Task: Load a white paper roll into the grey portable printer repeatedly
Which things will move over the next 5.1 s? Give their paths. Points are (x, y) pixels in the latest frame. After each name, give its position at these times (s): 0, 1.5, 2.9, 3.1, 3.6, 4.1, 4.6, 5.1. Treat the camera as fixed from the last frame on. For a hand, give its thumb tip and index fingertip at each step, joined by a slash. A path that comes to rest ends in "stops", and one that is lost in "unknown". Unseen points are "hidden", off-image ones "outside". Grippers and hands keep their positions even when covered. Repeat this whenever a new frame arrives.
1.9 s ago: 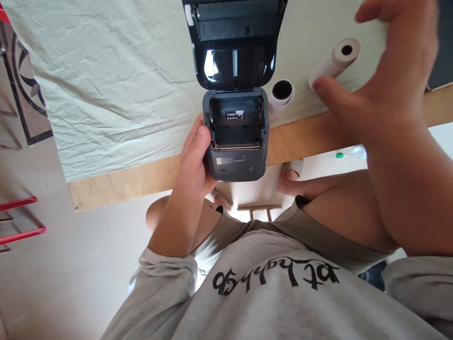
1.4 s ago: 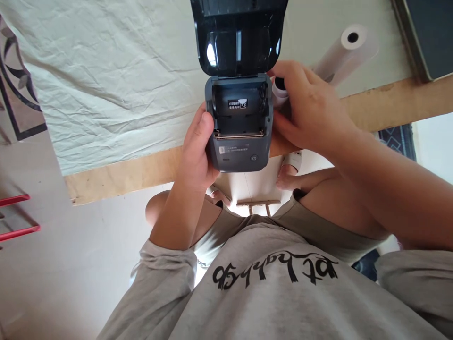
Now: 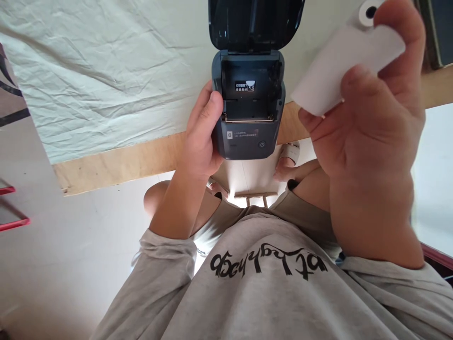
grey portable printer: (248, 97) (249, 96) (246, 87) (247, 87) (248, 94) (253, 109) stops
short white paper roll with wide black core: (340, 71) hidden (248, 113) (247, 112) (250, 118) (250, 156) (251, 153) (249, 151)
left hand: (216, 82)/(238, 77) (213, 89)/(238, 85) (214, 100)/(234, 89) (241, 130)/(230, 86) (248, 145)/(214, 63) (233, 126)/(238, 94) (233, 126)/(235, 100) (232, 129)/(237, 100)

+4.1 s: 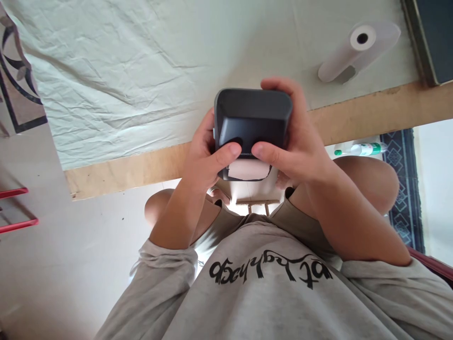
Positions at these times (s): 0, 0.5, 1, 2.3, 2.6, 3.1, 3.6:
grey portable printer: (251, 127) (251, 127) (251, 126) (244, 119) (239, 118) (235, 102) (233, 101)
short white paper roll with wide black core: (248, 170) (249, 168) (247, 166) (247, 153) (238, 152) (238, 120) (244, 127)
left hand: (232, 144)/(238, 113) (232, 144)/(235, 117) (231, 147)/(237, 117) (212, 110)/(230, 120) (206, 108)/(217, 124) (214, 113)/(229, 111) (223, 117)/(234, 106)
right hand: (251, 152)/(259, 88) (250, 153)/(260, 90) (251, 150)/(261, 88) (253, 123)/(257, 67) (240, 146)/(248, 62) (282, 27)/(288, 47) (252, 124)/(254, 120)

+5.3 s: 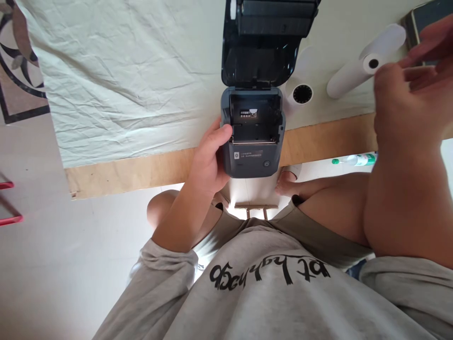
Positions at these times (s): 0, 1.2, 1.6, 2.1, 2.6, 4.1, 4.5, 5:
grey portable printer: (253, 121) (255, 122) (255, 123) (255, 122) (254, 119) (268, 127) (262, 137) (266, 137)
long white paper roll with narrow core: (354, 76) (352, 89) (355, 88) (388, 74) (293, 120) (264, 155) (259, 176) (262, 176)
left hand: (228, 122)/(246, 120) (232, 117)/(247, 127) (232, 114)/(247, 127) (234, 116)/(246, 128) (239, 116)/(252, 120) (257, 168)/(249, 123) (243, 156)/(253, 118) (250, 171)/(252, 118)
right hand: (372, 83)/(407, 36) (331, 101)/(339, 80) (342, 107)/(350, 70) (371, 87)/(393, 48) (284, 132)/(274, 116) unknown

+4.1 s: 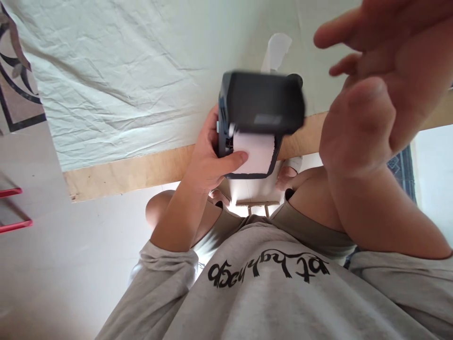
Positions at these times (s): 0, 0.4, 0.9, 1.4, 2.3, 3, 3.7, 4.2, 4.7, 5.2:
grey portable printer: (256, 121) (251, 131) (254, 132) stops
long white paper roll with narrow core: (253, 149) (247, 171) stops
left hand: (248, 163)/(237, 118) (231, 151)/(241, 112) (238, 167)/(241, 112) (198, 133)/(198, 137) (222, 141)/(217, 145) (215, 142)/(209, 153) (214, 144)/(209, 136) (186, 92)/(213, 104) (196, 140)/(201, 152) (205, 134)/(169, 142)

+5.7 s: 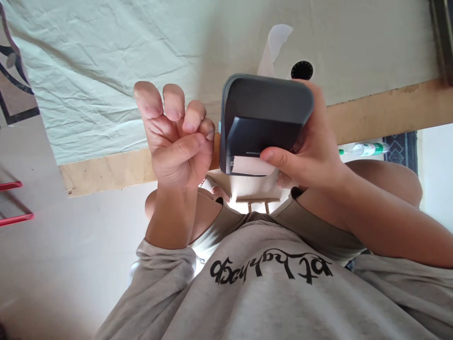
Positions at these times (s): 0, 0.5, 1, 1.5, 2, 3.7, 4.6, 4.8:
grey portable printer: (263, 123) (264, 123) (264, 123) (263, 124) (242, 111) (252, 109) (232, 110) (233, 108)
long white paper roll with narrow core: (251, 165) (252, 165) (252, 165) (251, 166) (237, 158) (257, 134) (362, 81) (385, 69)
left hand: (210, 140)/(155, 123) (199, 130)/(156, 124) (204, 139)/(158, 126) (193, 131)/(158, 123) (190, 119)/(205, 124) (219, 119)/(240, 101) (176, 91)/(226, 104) (175, 85)/(225, 104)
right hand: (259, 160)/(278, 94) (258, 161)/(278, 95) (258, 160)/(278, 94) (258, 162)/(276, 94) (255, 139)/(258, 79) (290, 110)/(274, 118) unknown

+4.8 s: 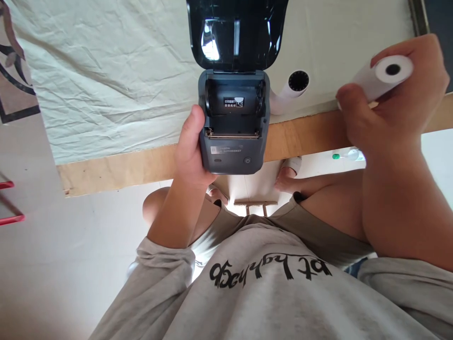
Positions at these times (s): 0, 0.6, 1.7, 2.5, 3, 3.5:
long white paper roll with narrow core: (375, 80) (368, 57) stops
short white paper roll with wide black core: (292, 91) (292, 91) (293, 110) (306, 110) (320, 108) hidden
left hand: (180, 90)/(227, 109) (185, 91)/(235, 108) (179, 104)/(226, 115) (202, 104)/(234, 103) (210, 109)/(234, 105) (217, 105)/(236, 97)
right hand: (337, 93)/(360, 77) (338, 92)/(364, 29) (289, 124)/(294, 80) (297, 112)/(293, 86) (301, 106)/(307, 77) unknown

